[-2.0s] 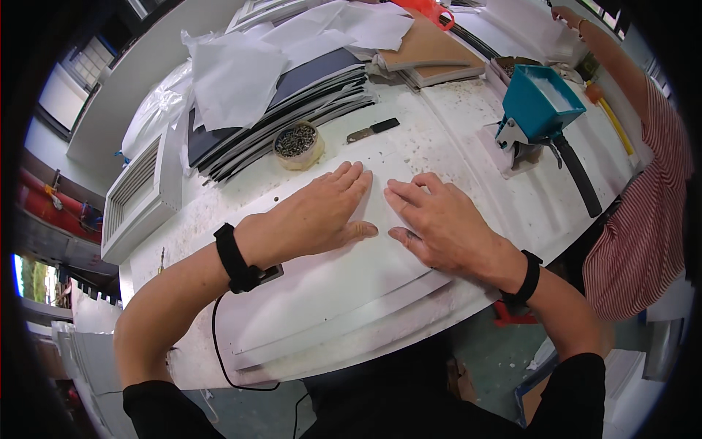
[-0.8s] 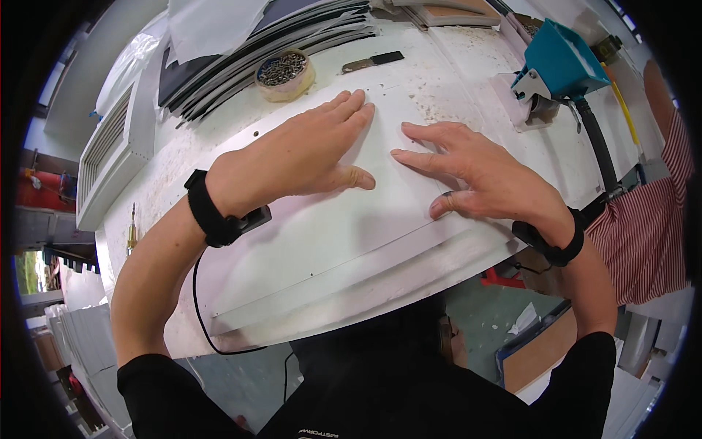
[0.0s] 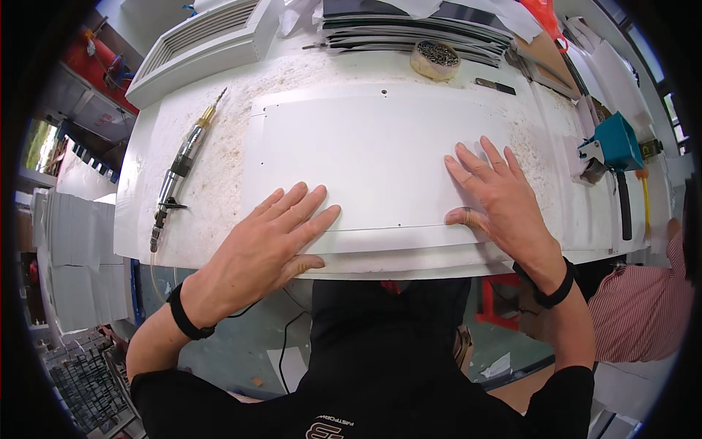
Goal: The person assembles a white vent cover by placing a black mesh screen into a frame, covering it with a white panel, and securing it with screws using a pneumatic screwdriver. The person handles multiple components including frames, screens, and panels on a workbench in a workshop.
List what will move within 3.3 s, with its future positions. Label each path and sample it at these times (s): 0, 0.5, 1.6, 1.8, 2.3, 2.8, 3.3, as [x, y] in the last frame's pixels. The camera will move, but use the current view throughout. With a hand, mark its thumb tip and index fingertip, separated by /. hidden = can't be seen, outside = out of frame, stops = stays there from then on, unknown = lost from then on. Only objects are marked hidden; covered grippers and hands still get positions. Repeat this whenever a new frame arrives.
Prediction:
white panel with screw holes: [389, 159] [359, 161] [348, 155] [352, 157] [372, 156] stops
left hand: [316, 266]/[332, 207] [284, 257]/[288, 231] [300, 264]/[295, 220] [301, 261]/[293, 208] [276, 178]/[269, 133] [275, 178]/[272, 126] [275, 178]/[276, 116]
right hand: [452, 223]/[453, 161] [411, 231]/[397, 157] [302, 187]/[288, 110] [305, 184]/[290, 110] [309, 183]/[290, 111] [317, 185]/[294, 114] [332, 175]/[326, 111]

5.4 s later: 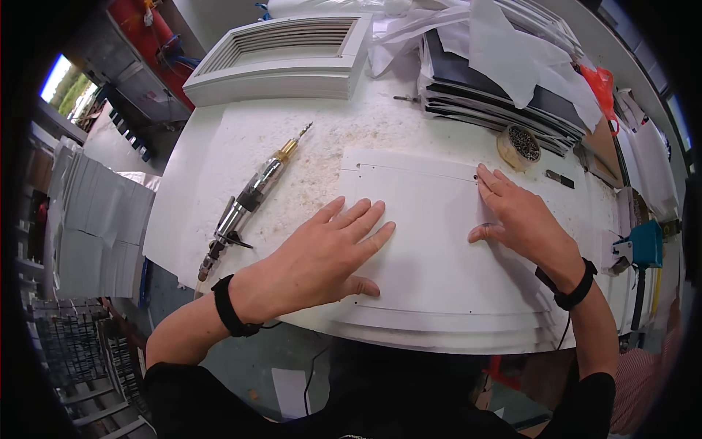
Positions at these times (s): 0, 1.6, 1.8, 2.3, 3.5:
white panel with screw holes: [461, 239] [498, 287] [485, 289] [375, 427] [375, 427]
silver pneumatic screwdriver: [251, 198] [251, 198] [251, 198] [251, 198] [663, 159]
translucent air hose: [206, 311] [206, 311] hidden hidden [130, 73]
left hand: [371, 294]/[390, 226] [363, 305]/[401, 218] [365, 303]/[394, 223] [206, 285]/[194, 267] unknown
right hand: [473, 240]/[484, 181] [447, 301]/[468, 217] [425, 295]/[439, 210] [303, 197]/[276, 155] [636, 57]/[606, 35]

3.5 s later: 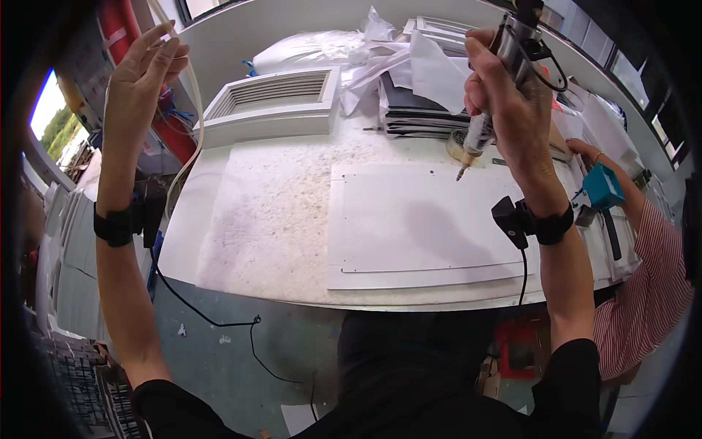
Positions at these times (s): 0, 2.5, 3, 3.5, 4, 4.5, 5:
silver pneumatic screwdriver: [499, 82] hidden hidden hidden [576, 191] [436, 234] [414, 245]
translucent air hose: [193, 93] hidden hidden hidden [287, 127] hidden hidden

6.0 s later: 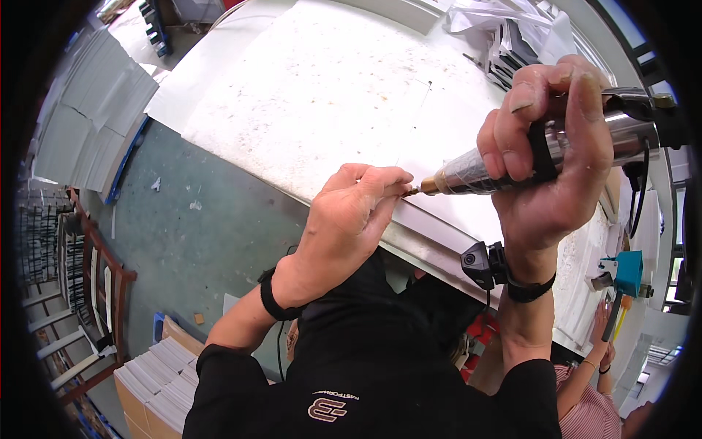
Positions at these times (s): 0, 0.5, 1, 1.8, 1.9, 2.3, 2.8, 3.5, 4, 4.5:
silver pneumatic screwdriver: [532, 154] [522, 145] [518, 156] [506, 143] [504, 142] [491, 144] [476, 139] [630, 209] [622, 218] [613, 175]
left hand: [391, 196]/[405, 177] [386, 196]/[403, 176] [385, 198]/[405, 177] [372, 202]/[393, 184] [375, 204]/[395, 187] [369, 206]/[395, 190] [373, 207]/[385, 196] [496, 182]/[499, 177] [500, 185]/[503, 183] [482, 165]/[477, 154]
right hand: [600, 95]/[550, 77] [586, 82]/[534, 73] [597, 93]/[543, 75] [561, 77]/[512, 78] [554, 78]/[510, 79] [536, 78]/[500, 86] [491, 82]/[480, 115] [674, 193]/[656, 169] [661, 208]/[649, 190] [671, 174]/[659, 145]

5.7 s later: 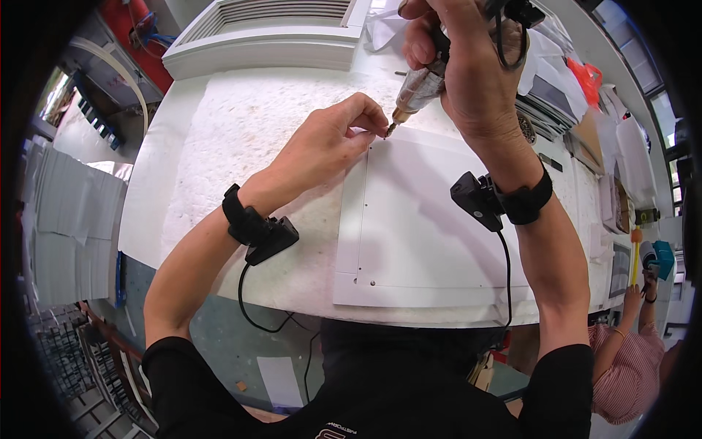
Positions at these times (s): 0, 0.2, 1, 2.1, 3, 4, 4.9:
silver pneumatic screwdriver: [444, 60] [438, 58] [431, 67] [587, 132] [629, 255] [620, 277] [618, 277]
left hand: [369, 136]/[379, 127] [365, 139]/[381, 130] [358, 171]/[373, 145] [347, 156]/[363, 134] [498, 190]/[494, 186] [522, 273]/[519, 261] [526, 271]/[523, 261]
right hand: outside/[419, 0] outside/[420, 1] outside/[405, 24] [628, 84]/[594, 64] [656, 243]/[647, 230] [658, 263]/[651, 256] [658, 265]/[651, 256]

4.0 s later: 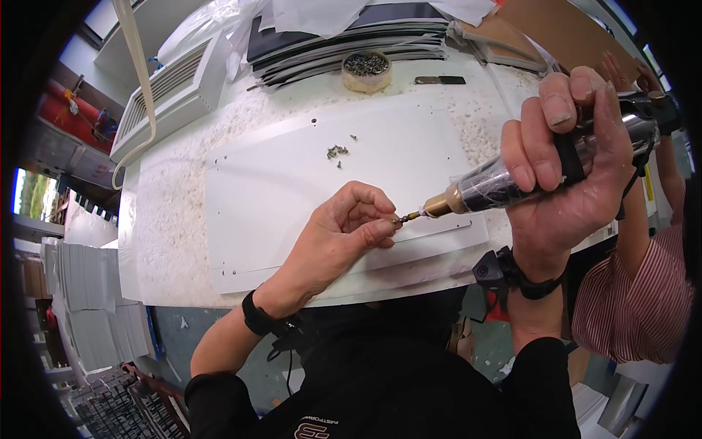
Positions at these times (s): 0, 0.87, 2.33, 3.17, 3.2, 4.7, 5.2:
silver pneumatic screwdriver: [532, 170] [534, 172] [564, 175] [545, 176] [544, 176] [552, 145] [551, 128]
small metal screw: [398, 222] [402, 221] [451, 221] stops
left hand: [389, 223]/[386, 209] [395, 220]/[395, 208] [441, 227]/[454, 212] [420, 155]/[413, 113] [421, 158]/[415, 114] [318, 125]/[318, 118] [352, 137]/[346, 135]
right hand: [617, 106]/[584, 96] [621, 113]/[588, 100] [570, 138]/[541, 140] [543, 132]/[531, 136] [545, 133]/[532, 137] [586, 90]/[555, 84] [582, 76]/[548, 67]

